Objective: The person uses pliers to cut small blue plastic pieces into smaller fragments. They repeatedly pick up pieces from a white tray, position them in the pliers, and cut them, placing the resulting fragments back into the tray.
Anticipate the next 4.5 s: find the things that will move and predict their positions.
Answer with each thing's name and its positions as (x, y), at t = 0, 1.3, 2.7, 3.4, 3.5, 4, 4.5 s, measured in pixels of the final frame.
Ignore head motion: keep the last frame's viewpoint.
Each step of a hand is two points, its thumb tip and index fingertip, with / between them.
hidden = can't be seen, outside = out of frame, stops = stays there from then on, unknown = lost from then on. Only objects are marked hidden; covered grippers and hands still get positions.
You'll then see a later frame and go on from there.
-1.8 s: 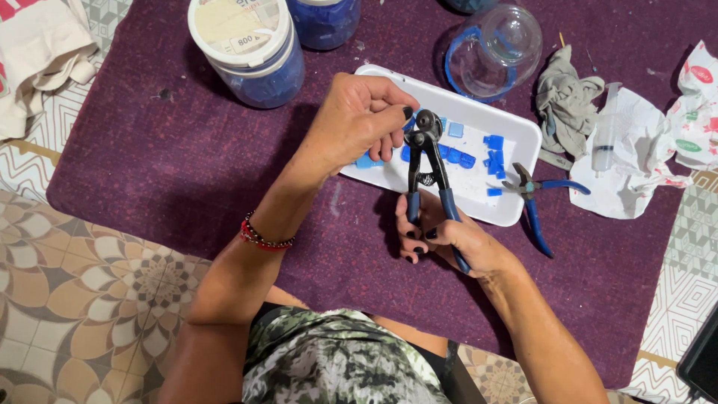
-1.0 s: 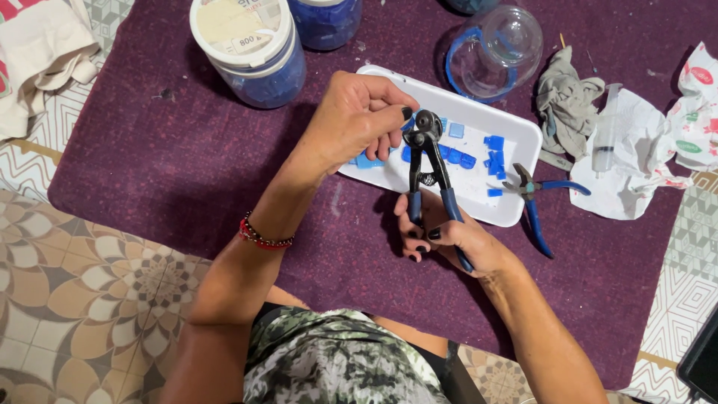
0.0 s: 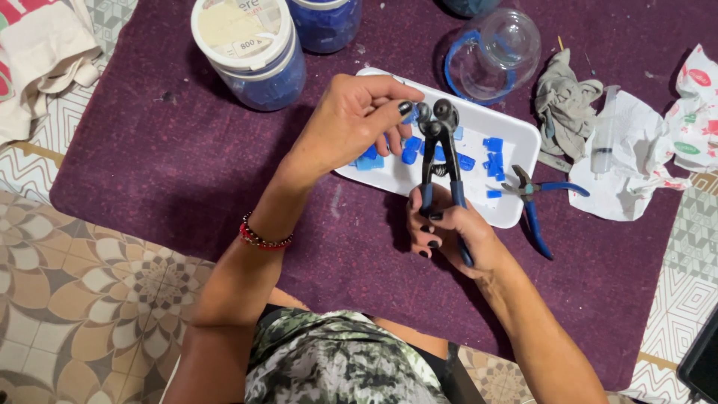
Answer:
black wheeled tile nippers with blue handles: (441, 168) (462, 158) (460, 159) (458, 160) (458, 160) (452, 164) (443, 170)
small dark blue square tile: (409, 114) (414, 102) (418, 86) (414, 82) (414, 82) (427, 102) (429, 111)
left hand: (403, 106)/(424, 101) (418, 81)/(425, 93) (422, 91)/(421, 79) (409, 86)/(410, 64) (413, 82)/(411, 71) (427, 105)/(440, 79) (418, 117)/(429, 103)
right hand: (436, 226)/(417, 208) (454, 213)/(434, 195) (449, 215)/(432, 195) (449, 215)/(430, 195) (449, 216)/(431, 194) (447, 225)/(423, 200) (441, 235)/(410, 208)

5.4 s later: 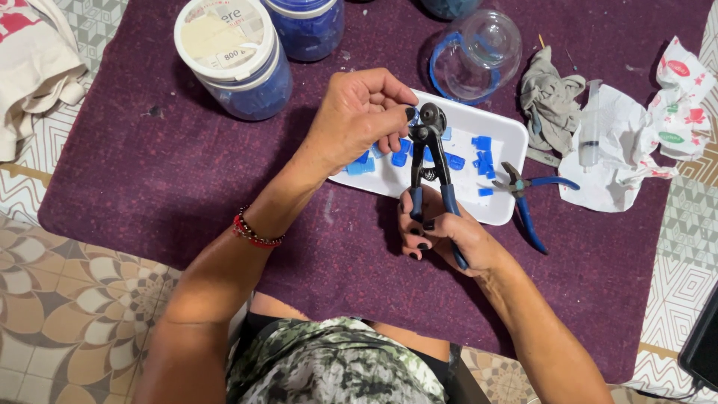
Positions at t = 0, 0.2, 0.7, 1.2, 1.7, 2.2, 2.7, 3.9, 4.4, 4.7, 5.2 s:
black wheeled tile nippers with blue handles: (431, 172) (431, 171) (430, 172) (429, 173) (428, 172) (428, 172) (427, 172) (428, 171) (426, 173) (438, 170) (532, 135)
small dark blue square tile: (414, 116) (413, 116) (411, 117) (411, 117) (408, 117) (409, 117) (407, 118) (407, 83) (408, 87) (404, 84) (414, 167)
left hand: (403, 121)/(414, 106) (403, 121)/(414, 107) (402, 122)/(413, 108) (405, 115)/(412, 108) (401, 118)/(411, 108) (404, 117)/(411, 111) (399, 122)/(410, 112) (405, 87)/(385, 61) (403, 95)/(418, 72) (404, 87)/(399, 77) (413, 156)/(422, 164)
right hand: (429, 235)/(409, 213) (430, 236)/(412, 213) (427, 234)/(412, 216) (431, 237)/(403, 213) (426, 230)/(408, 213) (431, 231)/(404, 213) (424, 233)/(407, 214) (425, 218)/(405, 208) (426, 222)/(403, 212) (437, 218)/(411, 208) (503, 189)/(485, 166)

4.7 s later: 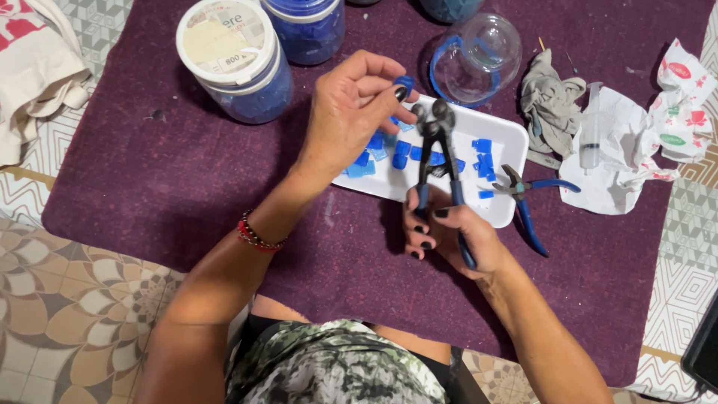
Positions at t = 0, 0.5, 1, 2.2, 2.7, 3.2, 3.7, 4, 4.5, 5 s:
black wheeled tile nippers with blue handles: (439, 171) (532, 136) (517, 135) (486, 140) stops
small dark blue square tile: (404, 85) (413, 169) hidden (412, 169) (412, 169) (412, 168) stops
left hand: (405, 88)/(400, 79) (414, 157)/(422, 165) (421, 162)/(418, 170) (408, 219)/(398, 197) (409, 228)/(397, 193) (408, 231)/(399, 193) (410, 231)/(392, 192) (411, 234)/(396, 191) (379, 175)/(386, 179) (383, 174)/(389, 175)
right hand: (437, 219)/(412, 209) (504, 190)/(486, 167) (489, 193)/(476, 167) (466, 189)/(459, 174) (468, 195)/(461, 180) (470, 196)/(461, 174) stops

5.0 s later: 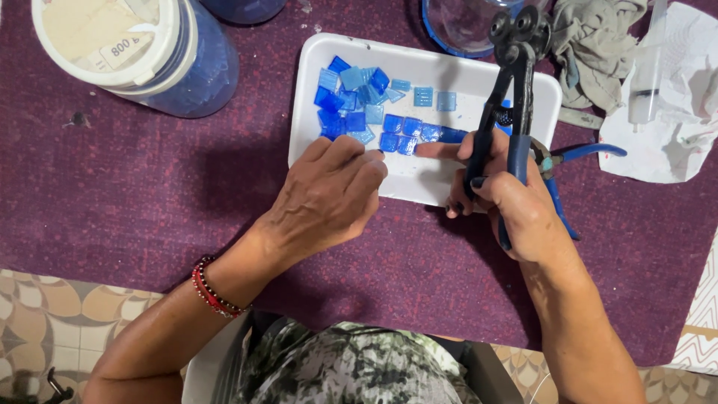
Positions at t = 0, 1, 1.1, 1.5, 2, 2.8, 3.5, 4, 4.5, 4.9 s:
black wheeled tile nippers with blue handles: (505, 116) (505, 89) (519, 82) (532, 91) (521, 98) (529, 90) (489, 107) (484, 110) (450, 137) (433, 150)
small dark blue square tile: (356, 121) (356, 121) (356, 121) (356, 121) (357, 123) (370, 105) (374, 100) (340, 84) (327, 84) (350, 95)
left hand: (370, 168)/(377, 172) (305, 118)/(353, 68) (309, 123)/(358, 47) (331, 113)/(376, 73) (352, 137)/(365, 87) (364, 106)/(378, 87) (355, 123)/(382, 80) (339, 84)/(352, 58) (335, 87)/(329, 74) (352, 102)/(360, 85)
right hand: (481, 195)/(467, 161) (464, 172)/(462, 130) (475, 163)/(471, 120) (471, 167)/(476, 124) (466, 171)/(469, 129) (495, 174)/(477, 140) (468, 188)/(445, 153) (475, 193)/(451, 159) (459, 218)/(426, 189) (438, 229)/(406, 202)

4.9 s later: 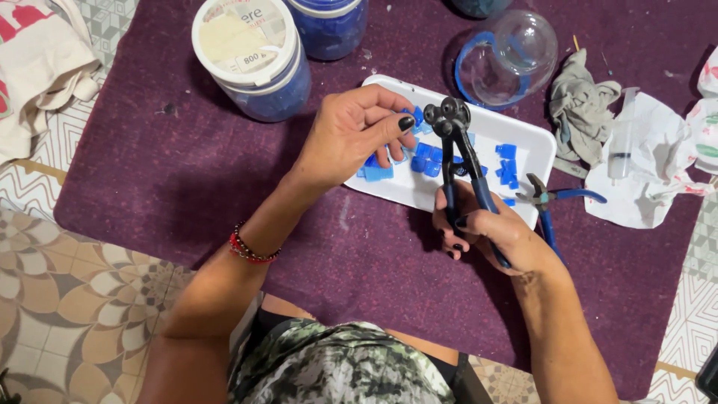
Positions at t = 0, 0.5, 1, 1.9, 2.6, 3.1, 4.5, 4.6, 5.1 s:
black wheeled tile nippers with blue handles: (461, 168) (455, 172) (450, 177) (457, 172) (457, 172) (460, 172) (445, 182) stops
left hand: (409, 121)/(413, 111) (405, 129)/(417, 103) (397, 113)/(410, 109) (385, 97)/(410, 95) (378, 124)/(407, 89) (396, 121)/(414, 92) (402, 126)/(413, 120) (397, 132)/(412, 113) (405, 132)/(404, 113)
right hand: (460, 232)/(434, 208) (453, 236)/(429, 212) (451, 238)/(425, 216) (458, 235)/(432, 212) (459, 234)/(432, 213) (460, 236)/(433, 212) (447, 245)/(426, 226) (448, 241)/(430, 224) (447, 242)/(432, 224)

